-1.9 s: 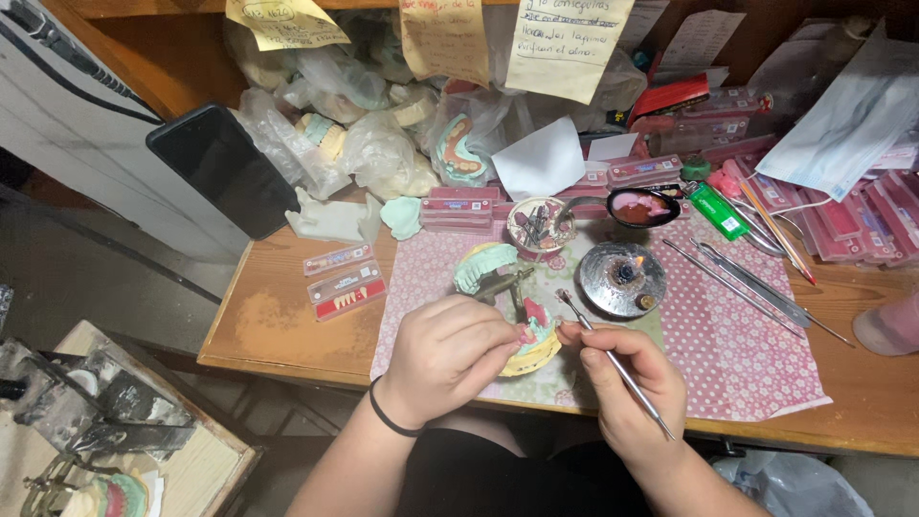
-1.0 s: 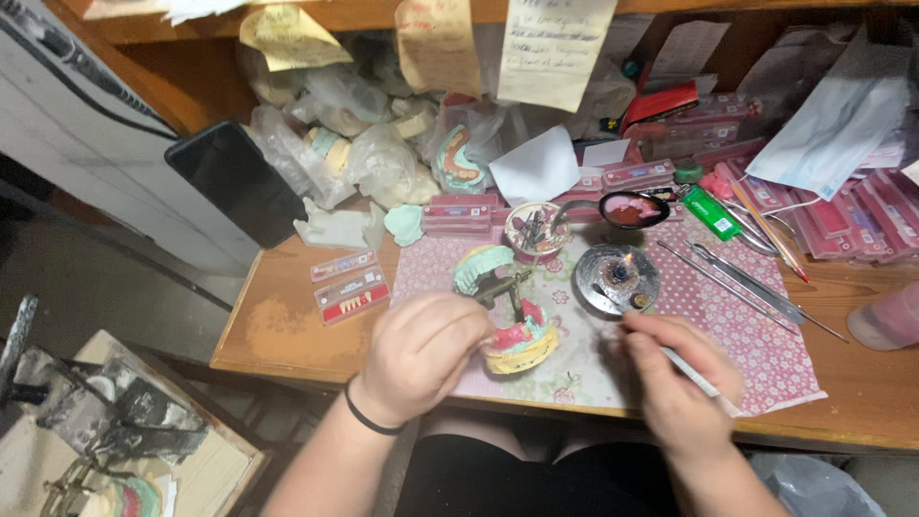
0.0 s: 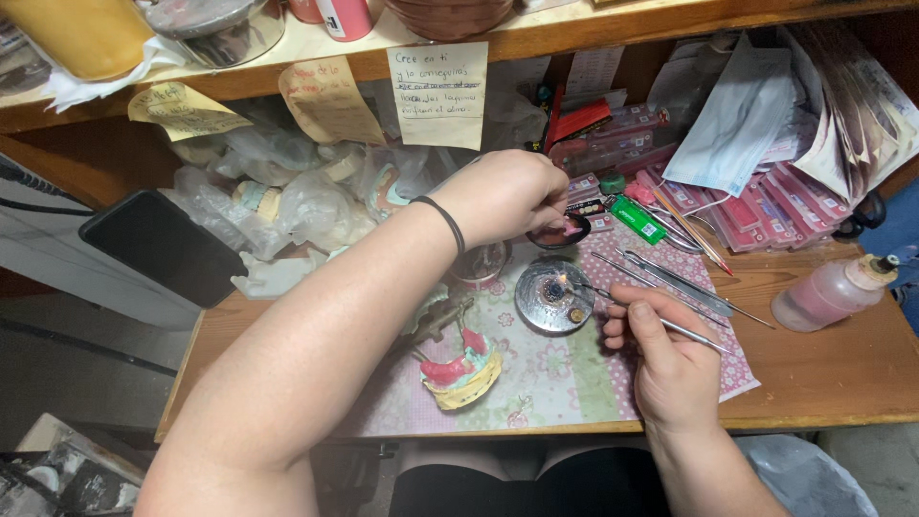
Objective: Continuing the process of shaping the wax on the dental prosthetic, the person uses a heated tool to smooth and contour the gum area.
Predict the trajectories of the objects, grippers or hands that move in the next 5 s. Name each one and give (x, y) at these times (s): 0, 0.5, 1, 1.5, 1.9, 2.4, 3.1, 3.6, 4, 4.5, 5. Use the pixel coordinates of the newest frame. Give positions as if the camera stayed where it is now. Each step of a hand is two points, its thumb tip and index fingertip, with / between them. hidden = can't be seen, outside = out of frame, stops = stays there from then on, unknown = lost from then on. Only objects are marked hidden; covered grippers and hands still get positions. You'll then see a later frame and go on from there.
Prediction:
metal wax spatula: (655, 317) (651, 317) (647, 312) (657, 276) (639, 258) (610, 313) (554, 387) (561, 389) (637, 290) (631, 256) (564, 381)
left hand: (560, 223)/(547, 214) (542, 213)/(541, 219) (455, 286)/(457, 234) (441, 331)/(442, 291) (430, 306)/(434, 299) (430, 304)/(435, 294) (429, 309)/(438, 296) (429, 312)/(439, 296) (430, 308)/(438, 300) (432, 309)/(440, 303) (433, 313)/(439, 296)
right hand: (635, 303)/(616, 292) (632, 302)/(617, 296) (640, 300)/(627, 297) (654, 265)/(643, 261) (642, 245)/(621, 244) (630, 310)/(606, 311) (566, 397)/(547, 386) (570, 400)/(549, 389) (640, 277)/(626, 281) (639, 245)/(621, 246) (576, 391)/(556, 377)

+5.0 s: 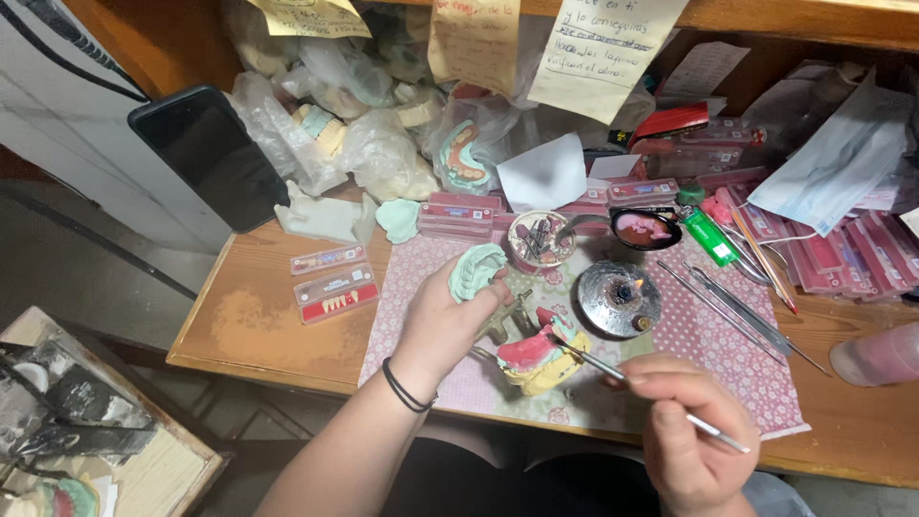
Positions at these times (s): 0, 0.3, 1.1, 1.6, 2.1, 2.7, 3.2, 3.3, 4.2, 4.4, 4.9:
metal wax spatula: (649, 393) (634, 412) (655, 406) (643, 418) (654, 411) (737, 294) (740, 298) (730, 319) (706, 338) stops
articulator with dental casts: (518, 323) (517, 323) (518, 324) (518, 324) (518, 323) (518, 323) (520, 323) (519, 321) (504, 306) stops
left hand: (501, 291)/(505, 274) (500, 289)/(505, 273) (498, 289)/(505, 271) (500, 288)/(505, 273) (497, 289)/(505, 275) (500, 286)/(504, 281) (506, 284)/(511, 268) (509, 281)/(508, 272) (498, 277)/(514, 252) (503, 277)/(514, 236) (497, 293)/(497, 230)
right hand: (666, 407)/(637, 387) (639, 430)/(615, 404) (665, 418)/(638, 400) (655, 435)/(625, 414) (658, 426)/(630, 400) (740, 286)/(726, 279) (724, 363)/(739, 297) (727, 342)/(726, 332) (549, 394)/(561, 324) (527, 382)/(538, 305) (520, 379)/(536, 310)

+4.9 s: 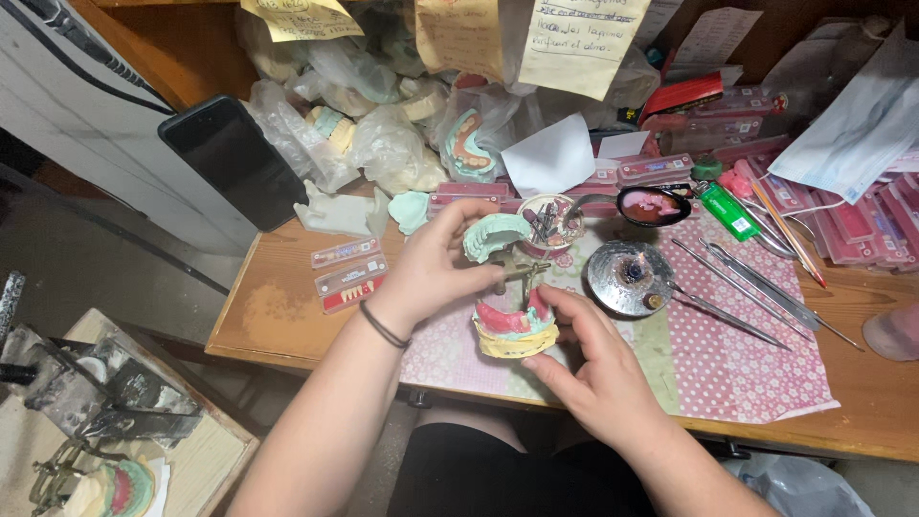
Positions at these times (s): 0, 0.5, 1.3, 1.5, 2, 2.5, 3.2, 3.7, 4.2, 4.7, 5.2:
left hand: (502, 276)/(500, 216) (528, 370)/(518, 317) (533, 372)/(523, 314) (534, 374)/(522, 315) (537, 377)/(517, 307) (478, 366)/(455, 324) (359, 301)/(352, 291) stops
right hand: (529, 360)/(542, 292) (540, 355)/(538, 305) (546, 355)/(537, 327) (546, 357)/(535, 328) (549, 353)/(537, 326) (558, 348)/(568, 291) (566, 346)/(581, 284) (560, 348)/(574, 287) stops

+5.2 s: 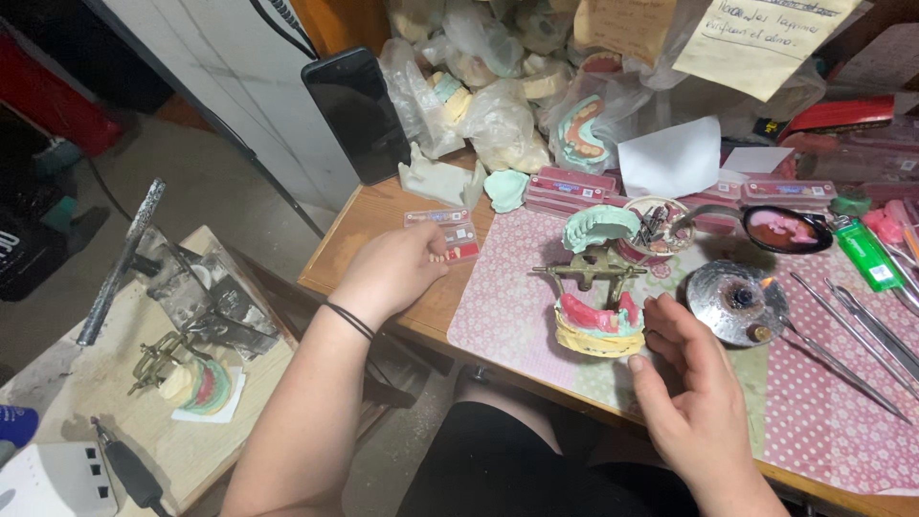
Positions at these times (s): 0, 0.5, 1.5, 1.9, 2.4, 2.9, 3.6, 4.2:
left hand: (444, 267)/(437, 258) (448, 261)/(441, 265) (608, 315)/(606, 315) (609, 317)/(601, 315) (613, 306)/(605, 296) (611, 378)/(603, 308) (607, 360)/(603, 312) (605, 355)/(605, 312)
right hand: (638, 362)/(663, 300) (638, 363)/(666, 303) (637, 362)/(663, 303) (638, 363)/(664, 304) (640, 363)/(665, 305) (623, 371)/(614, 341) (611, 364)/(605, 330) (613, 365)/(607, 330)

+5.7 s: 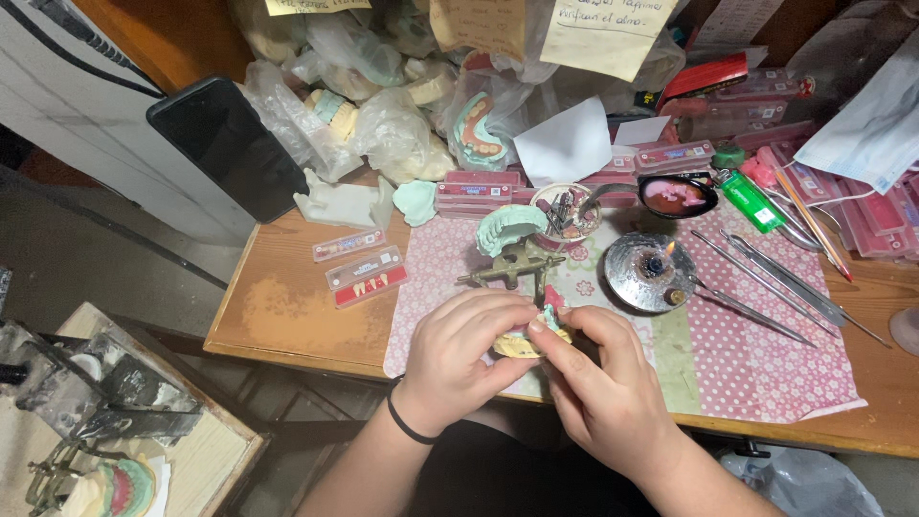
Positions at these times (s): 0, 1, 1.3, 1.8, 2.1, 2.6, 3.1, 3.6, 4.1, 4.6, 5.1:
right hand: (554, 364)/(538, 328) (552, 366)/(538, 331) (554, 364)/(540, 331) (554, 363)/(542, 331) (552, 361)/(540, 329) (550, 368)/(539, 333) (550, 365)/(539, 329) (549, 367)/(537, 332) (581, 356)/(588, 322) (548, 370)/(537, 329) (548, 370)/(540, 329)

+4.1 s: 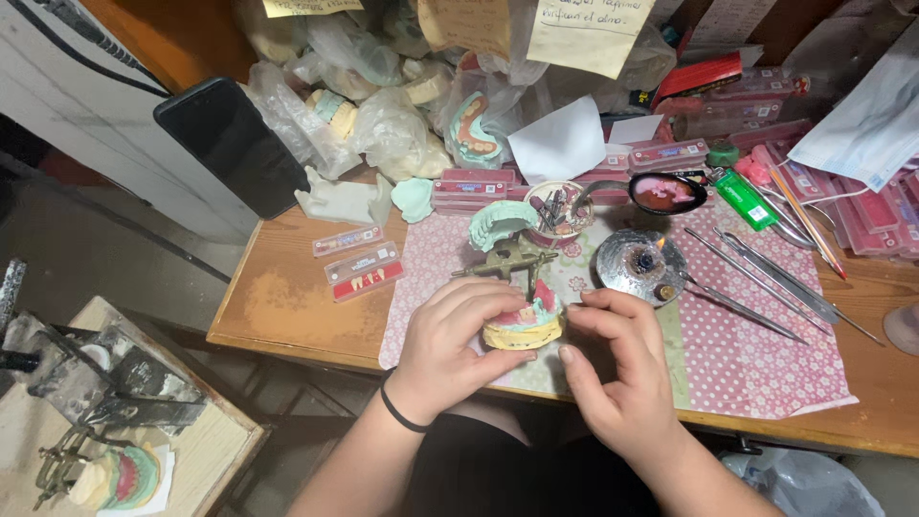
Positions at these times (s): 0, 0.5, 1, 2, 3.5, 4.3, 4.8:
articulator with dental casts: (514, 280) (513, 279) (512, 280) (515, 312) (515, 320) (514, 298) (514, 299)
left hand: (538, 354)/(524, 303) (531, 354)/(521, 305) (534, 352)/(521, 305) (489, 289)/(504, 259) (494, 306)/(510, 276) (467, 245)/(488, 224) (464, 277)/(445, 255)
right hand: (567, 348)/(575, 316) (535, 362)/(524, 322) (536, 362)/(527, 321) (541, 362)/(578, 269) (536, 363)/(557, 280) (554, 364)/(575, 282) (759, 325)/(755, 322)

